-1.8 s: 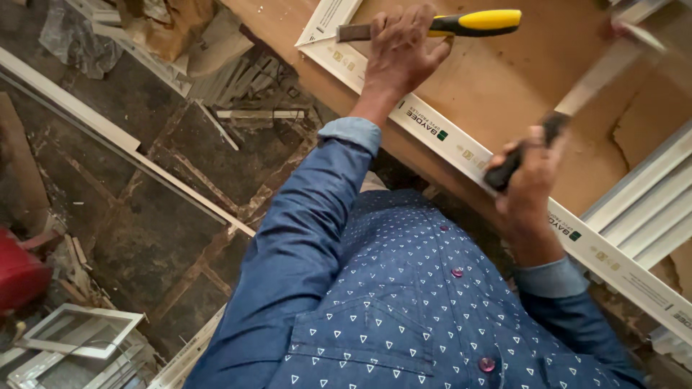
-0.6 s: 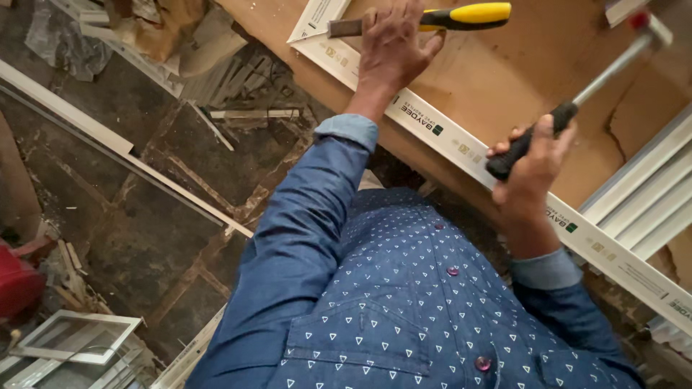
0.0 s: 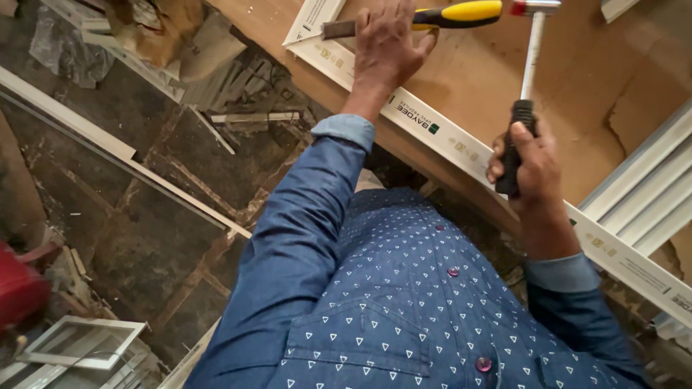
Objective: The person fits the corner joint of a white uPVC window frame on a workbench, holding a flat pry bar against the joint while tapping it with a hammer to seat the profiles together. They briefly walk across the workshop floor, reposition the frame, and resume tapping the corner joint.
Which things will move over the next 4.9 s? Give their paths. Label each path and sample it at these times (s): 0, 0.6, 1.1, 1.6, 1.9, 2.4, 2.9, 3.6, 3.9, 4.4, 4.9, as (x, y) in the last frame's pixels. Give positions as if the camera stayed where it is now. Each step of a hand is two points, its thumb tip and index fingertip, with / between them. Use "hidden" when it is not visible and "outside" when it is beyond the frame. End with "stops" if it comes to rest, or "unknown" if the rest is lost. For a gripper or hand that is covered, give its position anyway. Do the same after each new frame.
small hammer with red tip and black grip: (524, 97) (526, 92) (524, 93) (524, 92) (545, 108) (516, 111) (478, 116) (505, 104) (551, 105) (509, 101) (544, 92)
left hand: (433, 34)/(410, 5) (439, 41)/(449, 14) (432, 36)/(440, 4) (432, 36)/(429, 13) (433, 36)/(430, 12) (424, 37)/(429, 15) (430, 39)/(426, 16) (425, 34)/(424, 4) (432, 30)/(424, 5) (423, 30)/(421, 3) (411, 30)/(417, 10)
right hand: (514, 125)/(512, 117) (511, 120)/(516, 103) (510, 118)/(514, 103) (504, 122)/(515, 106) (522, 136)/(520, 133) (509, 145)/(503, 137) (487, 152)/(481, 141) (506, 137)/(504, 135) (524, 130)/(522, 128) (492, 141)/(501, 127) (525, 127)/(524, 118)

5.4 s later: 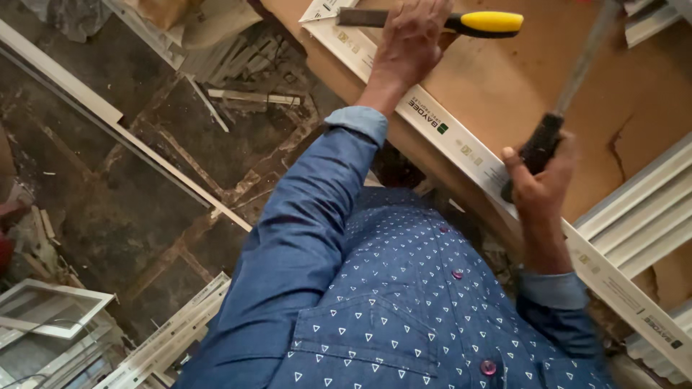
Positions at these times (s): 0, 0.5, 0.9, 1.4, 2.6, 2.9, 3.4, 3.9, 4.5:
small hammer with red tip and black grip: (560, 106) (501, 140) (492, 145) (586, 120) (578, 123) (536, 116) (575, 118) (512, 114) (557, 112)
left hand: (452, 30)/outside (450, 29)/(448, 1) (458, 29)/(450, 5) (454, 30)/(450, 5) (447, 31)/(445, 6) (436, 35)/(446, 1) (444, 31)/(446, 4) (445, 33)/(441, 11) (441, 35)/(440, 12)
right hand: (508, 152)/(534, 142) (491, 200)/(518, 166) (496, 194)/(511, 167) (543, 153)/(550, 148) (555, 145)/(538, 142) (534, 142)/(516, 139) (542, 136)/(533, 141) (498, 147)/(494, 149) (544, 142)/(531, 139)

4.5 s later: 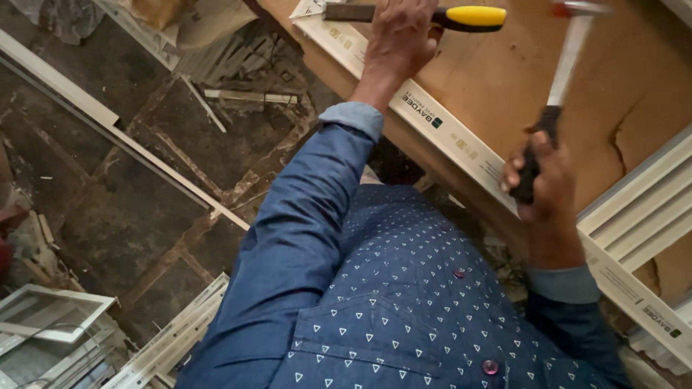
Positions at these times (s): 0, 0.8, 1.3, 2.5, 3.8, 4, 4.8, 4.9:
flat chisel with yellow and black handle: (415, 16) (415, 13) (408, 12) (385, 5) (388, 14) (388, 14) (390, 23) (392, 23)
small hammer with red tip and black grip: (554, 104) (514, 103) (495, 109) (497, 96) (499, 100) (497, 99) (491, 112) (489, 111)
left hand: (435, 29)/(434, 5) (436, 23)/outside (429, 25)/outside (403, 16)/outside (410, 23)/outside (412, 23)/(412, 7) (413, 31)/(411, 12) (415, 32)/(412, 14)
right hand: (542, 134)/(528, 132) (509, 128)/(502, 131) (497, 142)/(487, 133) (465, 125)/(477, 113) (470, 135)/(478, 120) (474, 136)/(479, 128) (478, 150)/(476, 146) (480, 149)/(476, 146)

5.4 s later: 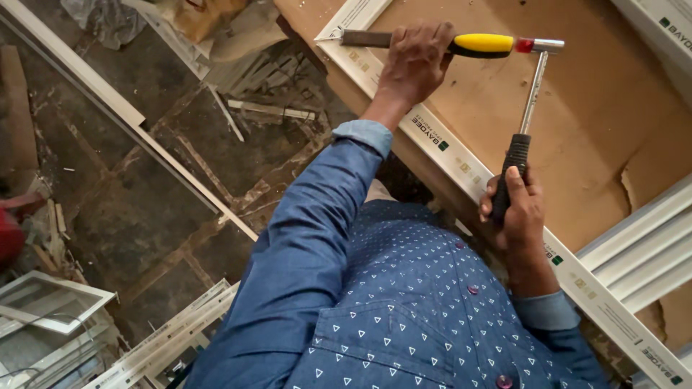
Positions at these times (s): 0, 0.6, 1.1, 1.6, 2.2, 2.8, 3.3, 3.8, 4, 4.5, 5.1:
flat chisel with yellow and black handle: (428, 42) (427, 41) (424, 44) (420, 44) (423, 41) (421, 38) (418, 37) (415, 36) (415, 35) (409, 34) (402, 44)
small hammer with red tip and black grip: (522, 134) (523, 134) (573, 135) (516, 136) (573, 121) (515, 130) (513, 127) (523, 121) (530, 123) (509, 123) (528, 133)
left hand: (450, 53)/(447, 36) (451, 49)/(448, 32) (446, 53)/(446, 25) (445, 55)/(443, 27) (447, 51)/(444, 25) (445, 48)/(441, 24) (443, 42)/(440, 21) (436, 44)/(435, 22) (438, 42)/(436, 17) (429, 40)/(429, 19) (435, 52)/(425, 44)
right hand: (514, 168)/(508, 166) (509, 169)/(505, 166) (529, 166)/(527, 166) (516, 167)/(510, 162) (544, 154)/(539, 150) (517, 159)/(512, 160) (511, 155)/(509, 152) (521, 151)/(510, 146) (513, 154)/(510, 150) (507, 149)/(500, 150) (498, 162)/(491, 171)

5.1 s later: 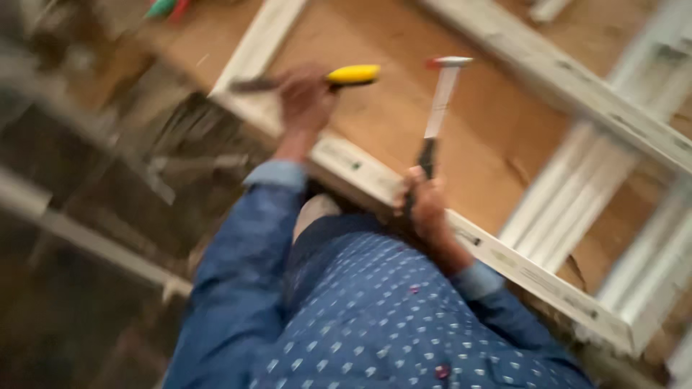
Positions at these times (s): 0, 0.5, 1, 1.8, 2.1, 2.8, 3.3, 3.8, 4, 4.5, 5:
flat chisel with yellow and black handle: (306, 80) (306, 90) (320, 90) (343, 108) (330, 84) (305, 67) stops
small hammer with red tip and black grip: (430, 138) (446, 150) (466, 154) (475, 147) (466, 129) (433, 116) (420, 124) (419, 126) (418, 124) stops
left hand: (337, 83)/(326, 78) (339, 97)/(341, 76) (355, 98)/(358, 74) (372, 120)/(382, 102) (352, 91)/(365, 68) (342, 77)/(330, 56) (333, 76)/(323, 59) stops
right hand: (414, 168)/(411, 177) (408, 179)/(423, 174) (429, 174)/(446, 170) (442, 169)/(440, 181) (439, 160)/(447, 155) (417, 152)/(421, 145) (417, 158)/(414, 151) (412, 162)/(410, 150) (421, 155)/(409, 145) (418, 154)/(407, 143) (414, 155)/(406, 144)

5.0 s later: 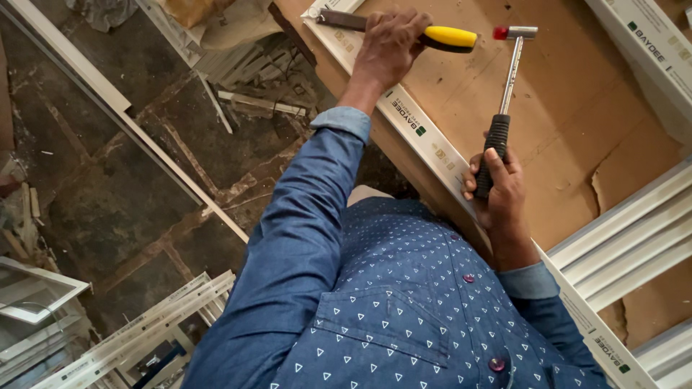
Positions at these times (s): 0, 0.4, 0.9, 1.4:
small hammer with red tip and black grip: (502, 115) (492, 126) (559, 125) (510, 130)
right hand: (492, 151)/(486, 136) (483, 154)/(475, 151) (526, 154)/(521, 147) (491, 164)/(489, 162)

